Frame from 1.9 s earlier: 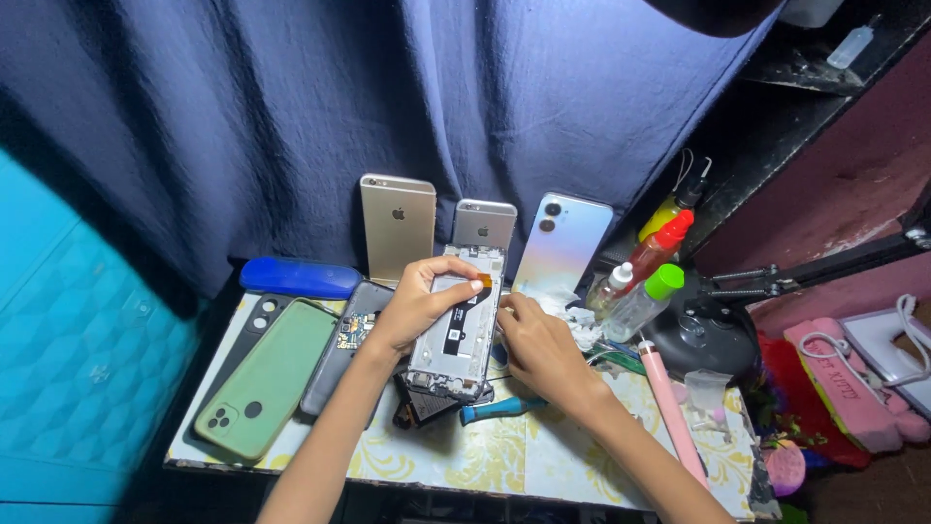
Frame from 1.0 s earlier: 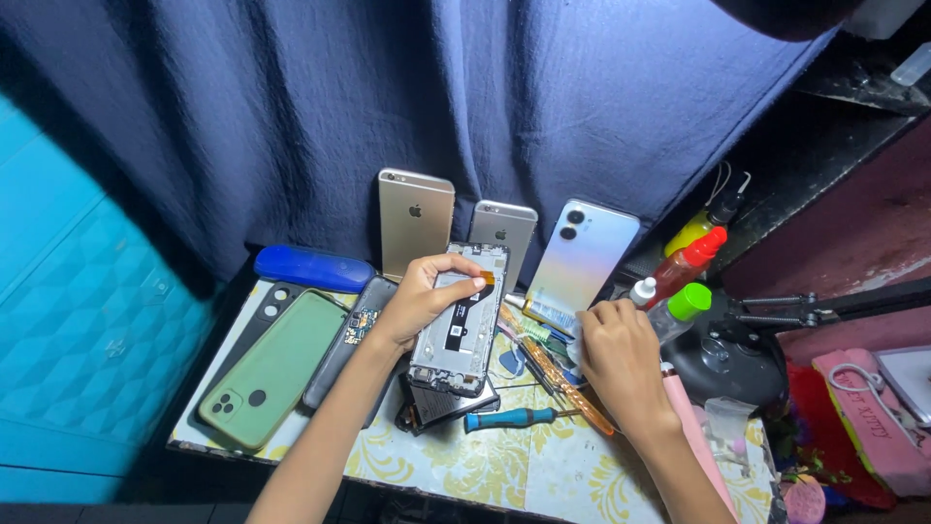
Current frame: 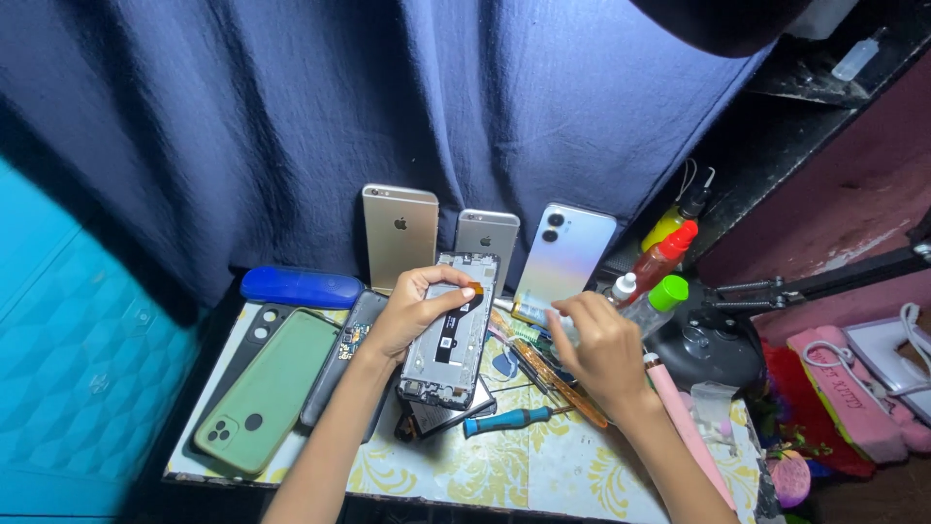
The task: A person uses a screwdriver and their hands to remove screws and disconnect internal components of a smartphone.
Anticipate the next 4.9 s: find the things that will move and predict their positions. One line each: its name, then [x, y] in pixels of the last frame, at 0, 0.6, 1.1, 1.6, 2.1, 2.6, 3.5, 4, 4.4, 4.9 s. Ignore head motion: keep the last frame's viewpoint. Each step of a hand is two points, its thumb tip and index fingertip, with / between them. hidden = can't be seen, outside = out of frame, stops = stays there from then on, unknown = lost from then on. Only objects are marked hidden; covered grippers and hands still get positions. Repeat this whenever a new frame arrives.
disassembled phone frame with flex cable: [449, 332] [458, 338] [463, 342] [465, 346] [471, 358] [472, 365] [482, 368] [493, 377] [477, 374] [488, 409]
blue and yellow glue tube: [538, 314] [537, 318] [537, 323] [550, 295] [495, 333] [497, 329] [483, 323] [484, 326] [479, 338] [481, 369]
small white glue cap: [503, 304] [507, 306] [527, 281] [552, 248] [486, 285] [496, 285] [503, 273] [496, 274] hidden hidden
left hand: [474, 292]/[474, 286] [482, 304]/[480, 293] [492, 312]/[488, 293] [487, 290]/[494, 299] [506, 317]/[503, 325] [504, 317]/[513, 317] [497, 292]/[494, 332] [491, 286]/[495, 338] [497, 295]/[487, 343] [494, 314]/[504, 357]
right hand: [551, 312]/[554, 311] [549, 333]/[551, 323] [550, 339]/[544, 323] [548, 318]/[558, 281] [499, 360]/[502, 315] [495, 284]/[497, 290] [496, 277]/[504, 289] [493, 279]/[494, 287] [490, 266]/[529, 305] [480, 304]/[526, 336]

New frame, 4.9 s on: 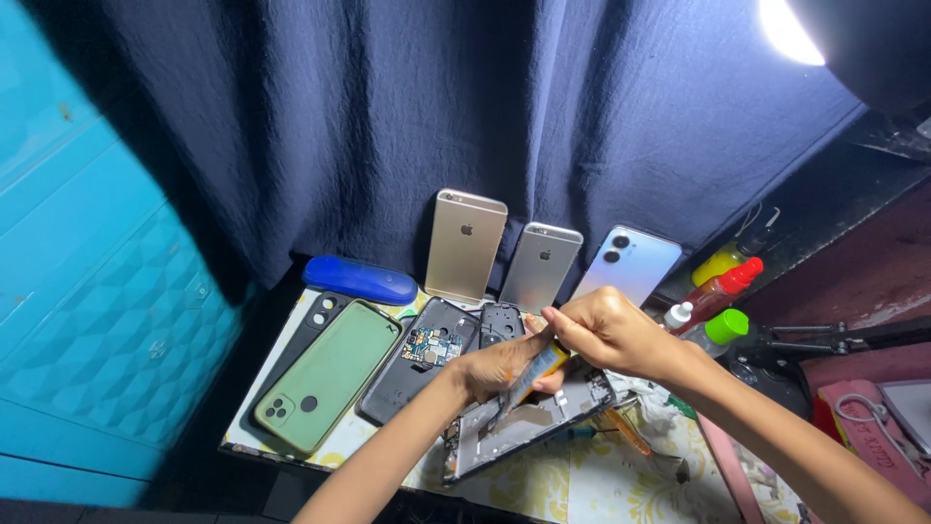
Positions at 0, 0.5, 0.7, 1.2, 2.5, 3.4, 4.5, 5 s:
disassembled phone frame with flex cable: [535, 418] [534, 412] [534, 419] [531, 440] [545, 417] [543, 408] stops
blue and yellow glue tube: [529, 378] [535, 372] [542, 380] [545, 403] [555, 386] [552, 376] stops
small white glue cap: hidden hidden hidden hidden [598, 363] [596, 352] [629, 327] [634, 316]
left hand: [549, 326]/[554, 368] [563, 323]/[552, 375] [579, 339]/[558, 389] [580, 376]/[556, 425] [580, 360]/[572, 407] [573, 346]/[564, 399] [574, 343]/[560, 395] [569, 338]/[559, 394]
right hand: [547, 314]/[589, 350] [556, 310]/[593, 338] [577, 341]/[604, 376] [589, 397]/[596, 394] [608, 373]/[610, 369] [600, 358]/[593, 351] [632, 339]/[618, 329] [641, 325]/[636, 297]

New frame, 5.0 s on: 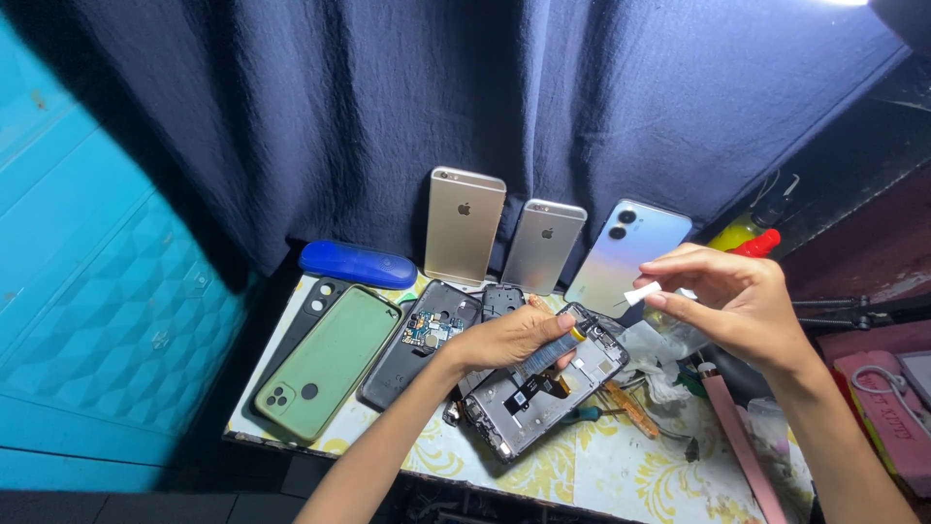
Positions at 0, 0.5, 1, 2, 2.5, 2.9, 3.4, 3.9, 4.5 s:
disassembled phone frame with flex cable: [545, 384] [552, 367] [556, 357] [559, 348] [562, 336] [571, 344] [556, 332] [571, 331] [575, 336]
blue and yellow glue tube: [551, 351] [542, 327] [545, 315] [542, 305] [549, 292] [559, 305] [640, 318] [618, 352] [614, 355]
small white glue cap: [642, 293] [620, 328] [640, 327] [586, 299] [569, 279] [579, 290] [651, 296] [627, 340] [621, 340]
left hand: [574, 317]/[563, 374] [549, 278]/[553, 337] [559, 289]/[551, 330] [567, 290]/[550, 331] [557, 285]/[571, 303] [565, 293]/[580, 342] [562, 301]/[574, 303] [584, 362]/[590, 306] [586, 367]/[593, 307]
right hand: [649, 302]/[643, 272] [620, 342]/[624, 328] [639, 337]/[649, 331] [584, 331]/[593, 300] [546, 317]/[565, 280] [550, 322]/[575, 291] [632, 332]/[651, 298] [628, 371]/[621, 346] [626, 370]/[617, 351]

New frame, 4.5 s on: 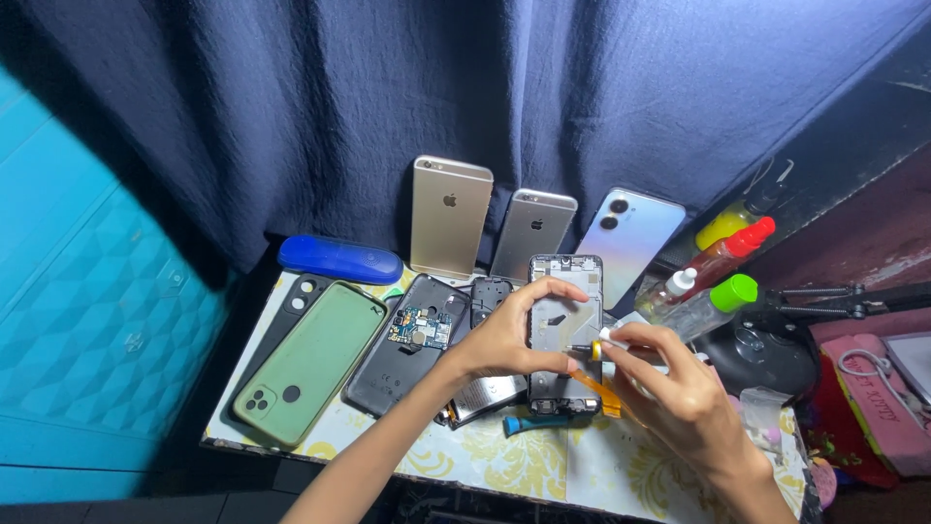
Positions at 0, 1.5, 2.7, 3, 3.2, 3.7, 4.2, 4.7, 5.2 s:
disassembled phone frame with flex cable: [564, 333] [572, 344] [571, 347] [571, 346] [569, 348] [559, 355] stops
blue and yellow glue tube: [605, 352] [615, 350] [628, 337] [629, 336] [633, 337] [643, 333] [628, 342] stops
small white glue cap: [612, 336] [621, 334] [633, 322] [637, 320] [642, 321] [658, 319] [637, 326] stops
left hand: [576, 366]/[583, 303] [577, 391]/[596, 313] [581, 388]/[586, 330] [585, 378]/[582, 328] [583, 346]/[560, 332] [580, 342]/[568, 323] [582, 340]/[576, 258] stops
right hand: [617, 368]/[608, 349] [630, 373]/[623, 347] [647, 357]/[636, 333] [643, 355]/[636, 330] [646, 359]/[642, 329] [649, 351]/[649, 326] [641, 360]/[635, 334] [640, 365]/[632, 335] [634, 365]/[633, 335]

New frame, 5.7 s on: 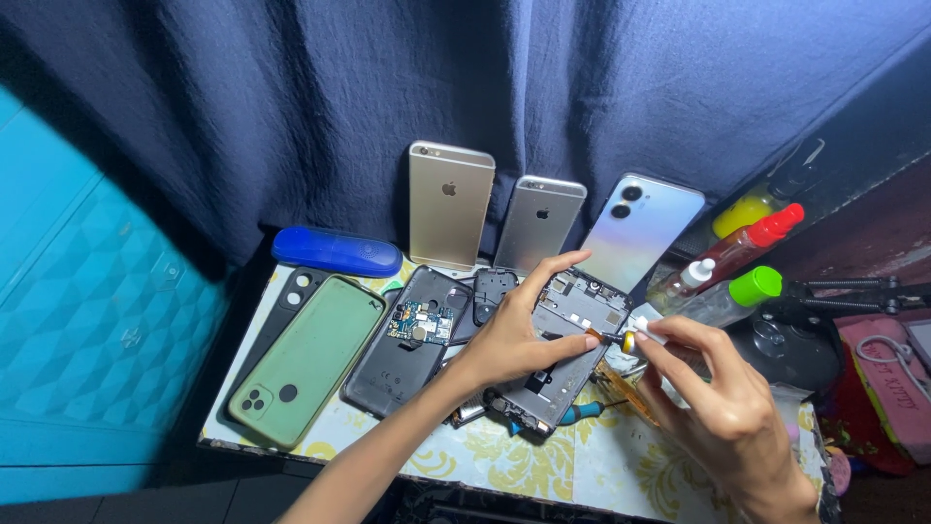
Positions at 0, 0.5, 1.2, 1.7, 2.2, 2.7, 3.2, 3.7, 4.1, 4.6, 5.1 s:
blue and yellow glue tube: [634, 344] [643, 347] [648, 345] [650, 347] [620, 341] [621, 332] [597, 330] [586, 329] [593, 333] [589, 327] [580, 336]
small white glue cap: [646, 326] [654, 329] [660, 317] [661, 320] [632, 310] [635, 303] [614, 299] [624, 295] [615, 260] [616, 251] [648, 264]
left hand: [596, 342]/[589, 255] [597, 344]/[590, 254] [579, 313]/[562, 284] [585, 317]/[590, 310] [588, 318]/[589, 312] [585, 317]/[586, 311] [585, 356]/[595, 311] [598, 358]/[599, 339] [602, 369]/[596, 343] [597, 351]/[594, 345] [580, 356]/[563, 354]
right hand: [651, 362]/[643, 336] [659, 367]/[650, 338] [637, 356]/[661, 322] [638, 361]/[662, 326] [606, 351]/[631, 315] [609, 344]/[634, 309] [589, 343]/[612, 306] [608, 329]/[621, 299] [616, 271]/[616, 242] [622, 235]/[623, 251] [653, 239]/[646, 259]

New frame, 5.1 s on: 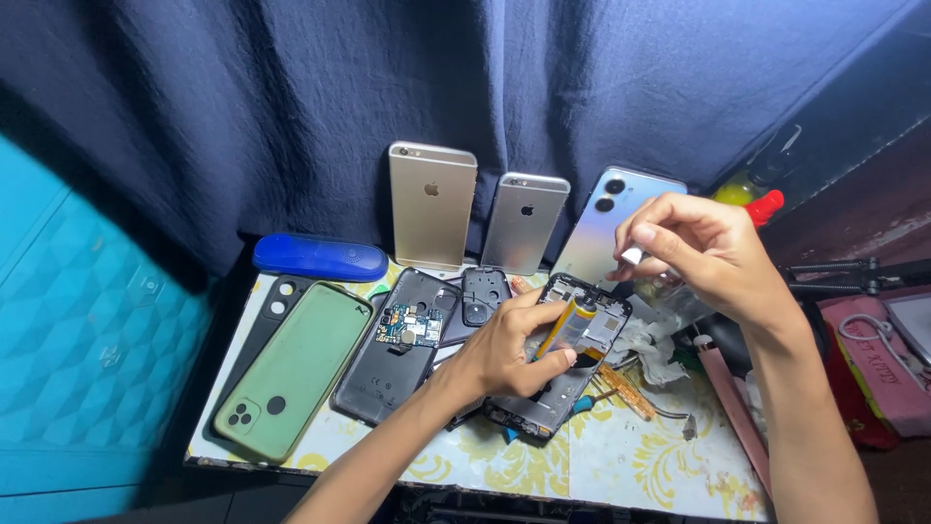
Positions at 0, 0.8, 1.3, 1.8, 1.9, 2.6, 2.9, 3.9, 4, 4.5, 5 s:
small white glue cap: [631, 256] [638, 279] [630, 277] [627, 278] [626, 276] [624, 278] [627, 278] [626, 280] [627, 279] [625, 279] hidden
right hand: [635, 232]/[629, 251] [646, 261]/[643, 276] [638, 261]/[636, 275] [635, 261]/[633, 273] [634, 260]/[633, 272] [634, 261]/[632, 273] [636, 261]/[635, 272] [633, 260]/[635, 274] [633, 260]/[634, 272] [633, 260]/[636, 273] [620, 274]/[632, 276]

